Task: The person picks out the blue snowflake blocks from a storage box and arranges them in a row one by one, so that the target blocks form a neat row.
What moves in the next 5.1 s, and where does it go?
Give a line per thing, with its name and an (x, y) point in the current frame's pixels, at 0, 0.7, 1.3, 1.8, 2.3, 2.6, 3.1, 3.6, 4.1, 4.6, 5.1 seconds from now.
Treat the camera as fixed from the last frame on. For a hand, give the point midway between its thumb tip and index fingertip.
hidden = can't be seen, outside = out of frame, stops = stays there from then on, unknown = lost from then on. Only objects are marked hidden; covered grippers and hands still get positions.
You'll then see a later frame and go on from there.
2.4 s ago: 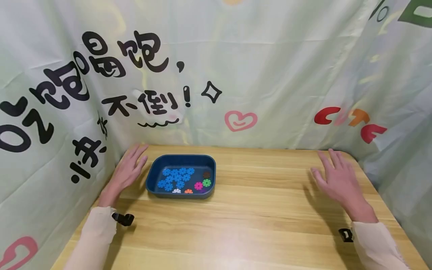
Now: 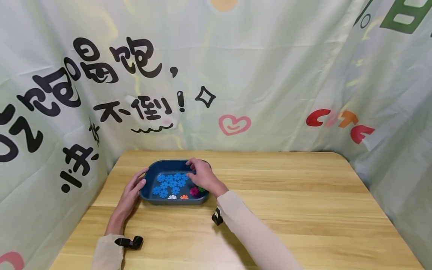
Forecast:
blue snowflake block: (185, 176) (185, 176) (185, 178) (185, 179) (184, 175) (186, 173) (198, 173) (213, 169) (223, 168) (229, 172) (226, 176)
right hand: (188, 170) (186, 176) (186, 180) (186, 181) (186, 176) (188, 172) (200, 171) (215, 169) (225, 168) (232, 173) (229, 177)

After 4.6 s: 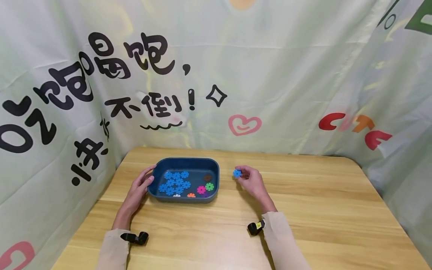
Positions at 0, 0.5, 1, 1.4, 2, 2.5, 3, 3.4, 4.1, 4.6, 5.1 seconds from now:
blue snowflake block: (186, 184) (186, 184) (186, 184) (186, 184) (186, 184) (186, 184) (186, 184) (186, 184) (187, 185) (187, 182) (188, 173)
right hand: (240, 174) (237, 178) (236, 179) (237, 178) (234, 170) (219, 170) (200, 175) (192, 177) (187, 185) (189, 184) (192, 172)

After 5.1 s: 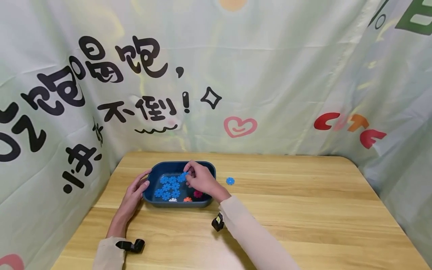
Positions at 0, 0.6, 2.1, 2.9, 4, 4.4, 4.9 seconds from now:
blue snowflake block: (184, 177) (191, 177) (217, 176) (229, 175) (241, 180) stops
right hand: (188, 175) (193, 174) (221, 177) (233, 176) (244, 181) stops

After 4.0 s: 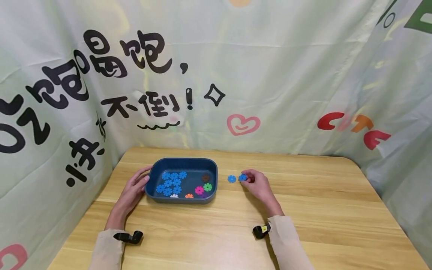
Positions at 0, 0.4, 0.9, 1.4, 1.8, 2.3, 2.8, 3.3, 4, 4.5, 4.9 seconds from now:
right hand: (246, 179) (245, 180) (245, 181) (244, 177) (237, 171) (222, 174) (198, 181) (185, 185) (179, 190) stops

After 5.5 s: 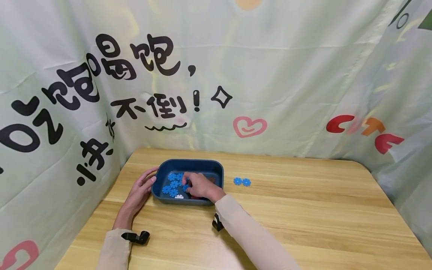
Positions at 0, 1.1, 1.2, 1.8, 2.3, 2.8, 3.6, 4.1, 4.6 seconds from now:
blue snowflake block: (186, 187) (198, 179) (201, 180) (217, 180) (232, 178) (250, 174) (258, 182) stops
right hand: (187, 189) (200, 179) (202, 180) (218, 182) (236, 179) (252, 175) (261, 183) stops

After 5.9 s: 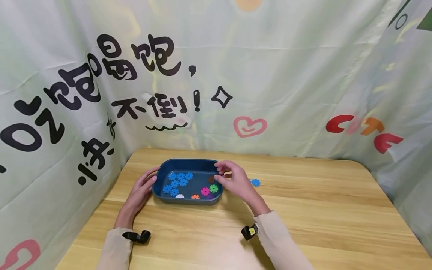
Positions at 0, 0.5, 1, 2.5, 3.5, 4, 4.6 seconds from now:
blue snowflake block: (189, 175) (189, 175) (189, 175) (192, 176) (208, 177) (229, 179) (253, 175)
right hand: (218, 173) (200, 172) (192, 175) (195, 175) (210, 179) (231, 181) (255, 176)

